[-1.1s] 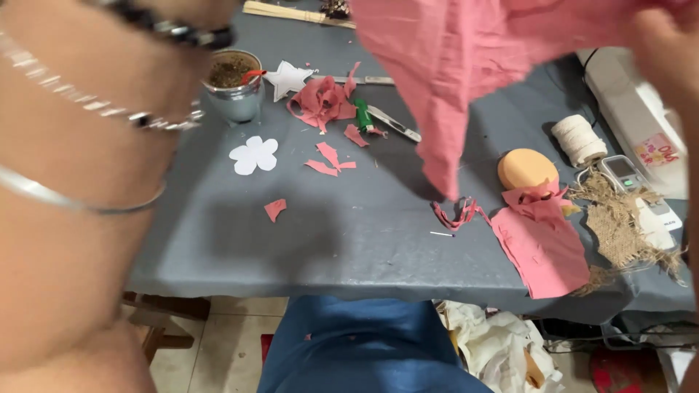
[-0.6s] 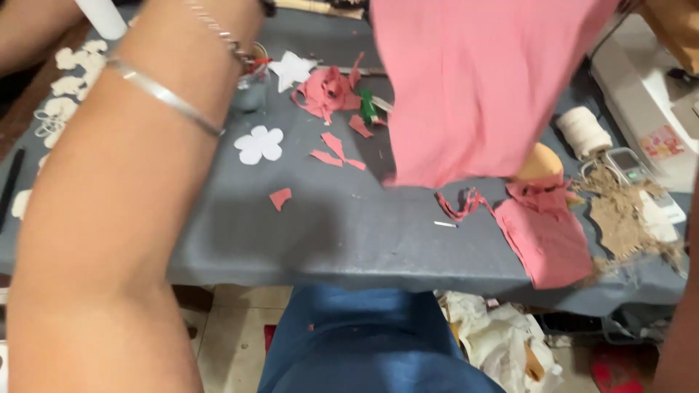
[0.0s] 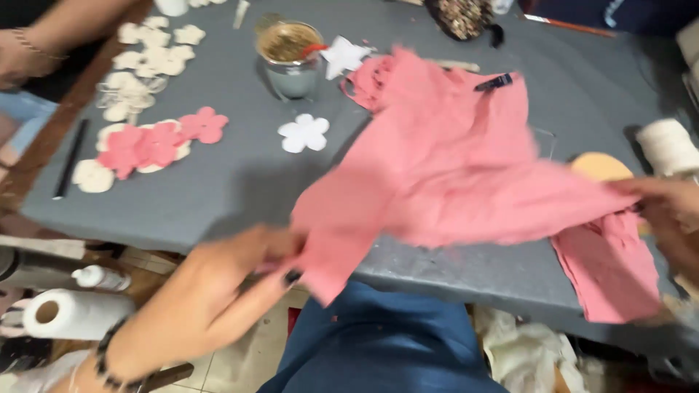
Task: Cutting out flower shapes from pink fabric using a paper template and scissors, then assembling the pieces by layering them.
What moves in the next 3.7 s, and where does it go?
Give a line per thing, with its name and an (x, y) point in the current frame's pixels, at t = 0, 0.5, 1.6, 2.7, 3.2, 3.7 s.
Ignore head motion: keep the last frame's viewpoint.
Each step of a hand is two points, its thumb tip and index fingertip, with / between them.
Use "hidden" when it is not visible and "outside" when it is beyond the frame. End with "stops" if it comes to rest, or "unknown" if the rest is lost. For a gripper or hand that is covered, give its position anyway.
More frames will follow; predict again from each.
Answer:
large pink fabric with dark label: (448, 169) (436, 220) (444, 220) (448, 201) (488, 170) (496, 193)
left hand: (285, 279)/(299, 257) (311, 368)/(308, 370) (359, 253)/(353, 191) (363, 258)/(372, 216) (421, 175)/(418, 119) (380, 236)/(423, 168)
right hand: (624, 184)/(608, 176) (580, 337)/(550, 307) (400, 167)/(403, 136) (525, 267)/(515, 255) (602, 143)/(599, 136) (600, 318)/(574, 278)

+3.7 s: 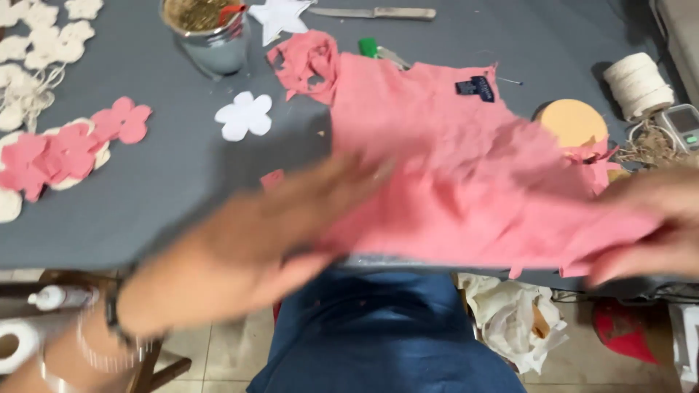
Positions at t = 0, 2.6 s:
large pink fabric with dark label: (464, 175) (429, 166)
left hand: (334, 246)/(373, 164) (379, 283)/(383, 275)
right hand: (581, 291)/(553, 253) (559, 156)/(551, 162)

